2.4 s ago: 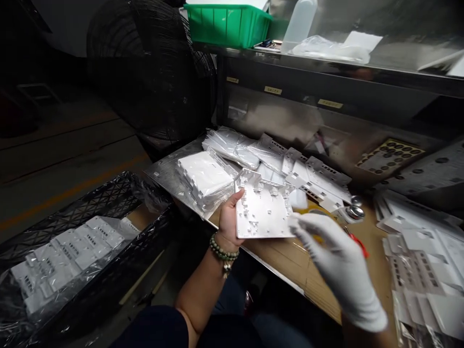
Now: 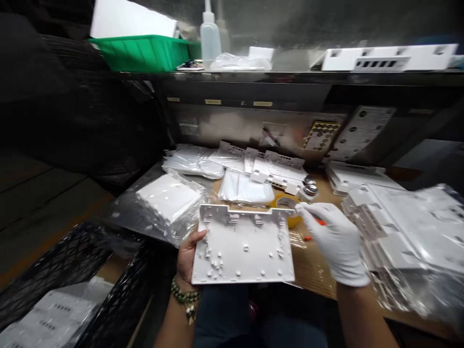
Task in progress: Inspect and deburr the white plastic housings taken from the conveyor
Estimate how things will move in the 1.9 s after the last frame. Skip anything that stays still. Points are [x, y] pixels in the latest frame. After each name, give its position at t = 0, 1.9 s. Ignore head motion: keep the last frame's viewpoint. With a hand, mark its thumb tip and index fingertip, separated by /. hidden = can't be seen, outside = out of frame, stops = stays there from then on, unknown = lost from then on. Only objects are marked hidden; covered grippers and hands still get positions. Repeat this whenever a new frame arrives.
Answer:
white plastic housing: [244, 246] [233, 237]
left hand: [209, 233]/[219, 210] [188, 221]/[215, 208]

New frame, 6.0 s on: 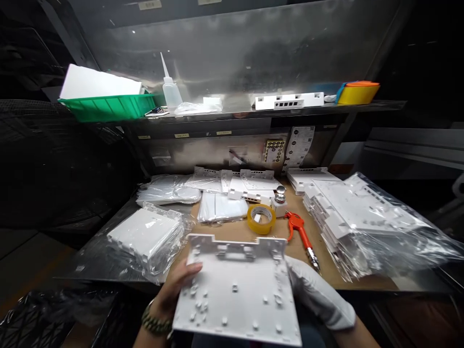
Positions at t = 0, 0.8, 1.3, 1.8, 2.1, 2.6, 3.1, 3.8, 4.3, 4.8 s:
white plastic housing: [236, 288] [266, 254] [279, 238] [257, 226] [260, 228] [259, 229] [259, 231] [276, 236] [263, 242] [263, 249]
clear plastic bag: hidden [229, 207] [226, 206] [223, 205] [220, 200] [219, 205] [223, 200] [216, 203] [207, 206] [201, 209]
left hand: [204, 263]/[208, 255] [227, 209]/[222, 202] [230, 207]/[228, 205] [223, 205]/[221, 208] [216, 189]/[222, 189] [234, 209]/[233, 208] [218, 190]/[226, 182] [235, 213]/[246, 197] [230, 203]/[237, 185] [222, 203]/[226, 207]

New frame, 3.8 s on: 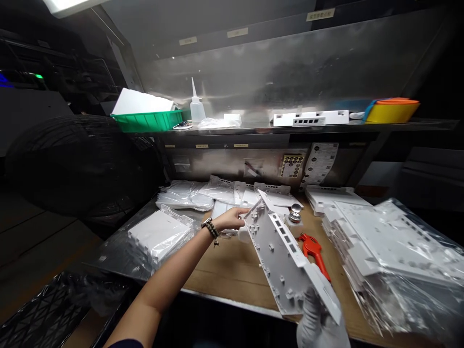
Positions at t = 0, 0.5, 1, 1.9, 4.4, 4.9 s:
white plastic housing: [286, 259] [269, 265] [265, 275] [276, 267] hidden hidden
clear plastic bag: [226, 215] [217, 216] [210, 219] [217, 217] hidden hidden
left hand: [244, 227]/[258, 212] [240, 216]/[249, 199] [232, 215]/[235, 220] [244, 227]/[257, 210] unknown
right hand: [307, 291]/[312, 280] [284, 285]/[294, 267] [289, 287]/[296, 267] [302, 296]/[312, 274] unknown

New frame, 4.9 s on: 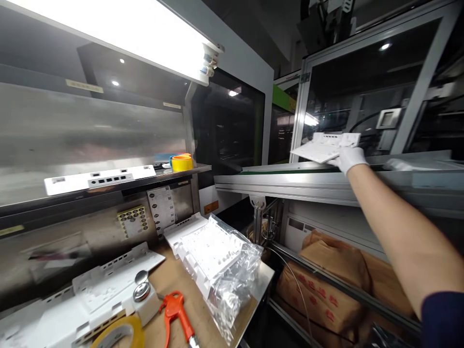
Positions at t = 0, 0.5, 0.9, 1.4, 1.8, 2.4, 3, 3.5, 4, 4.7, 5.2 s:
white plastic housing: [325, 148] outside outside outside outside outside outside outside outside outside outside
right hand: [326, 132]/[322, 137] [195, 301]/[176, 289] outside outside outside outside outside outside outside outside outside

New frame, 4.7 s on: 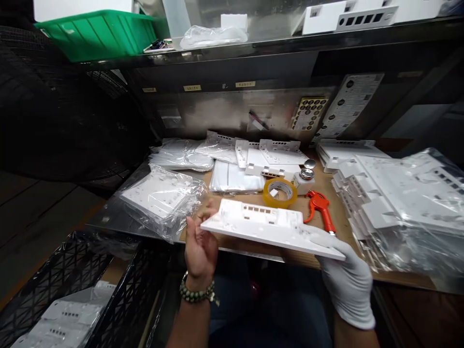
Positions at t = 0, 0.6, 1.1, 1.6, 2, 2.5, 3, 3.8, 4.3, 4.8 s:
white plastic housing: [267, 230] [240, 207] [241, 199] [241, 200] [240, 203] [225, 203] [224, 203] [227, 204] [228, 209] [233, 226]
small white wipe: hidden hidden hidden [243, 222] [243, 251] [307, 172] [301, 171] [236, 233] [289, 212] [306, 192]
left hand: [192, 216]/[215, 213] [200, 209]/[217, 200] [197, 206]/[213, 193] [212, 206]/[216, 192] [212, 206]/[221, 194] [196, 197]/[209, 187] [195, 193]/[213, 183] [195, 195]/[211, 183] [184, 209]/[198, 196] [192, 220]/[203, 202]
right hand: [312, 249]/[316, 240] [286, 198]/[278, 192] unknown

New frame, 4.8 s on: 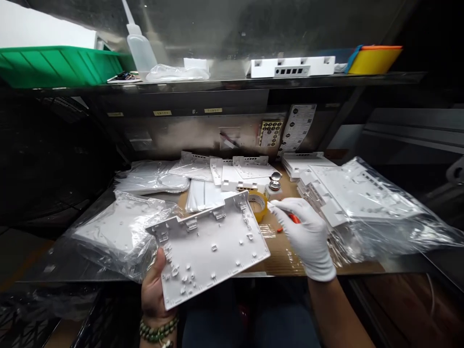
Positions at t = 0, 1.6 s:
small white wipe: [271, 205] [254, 201]
left hand: [165, 250]/[178, 227] [169, 239]/[160, 223]
right hand: [274, 209]/[272, 204] [254, 199]/[259, 200]

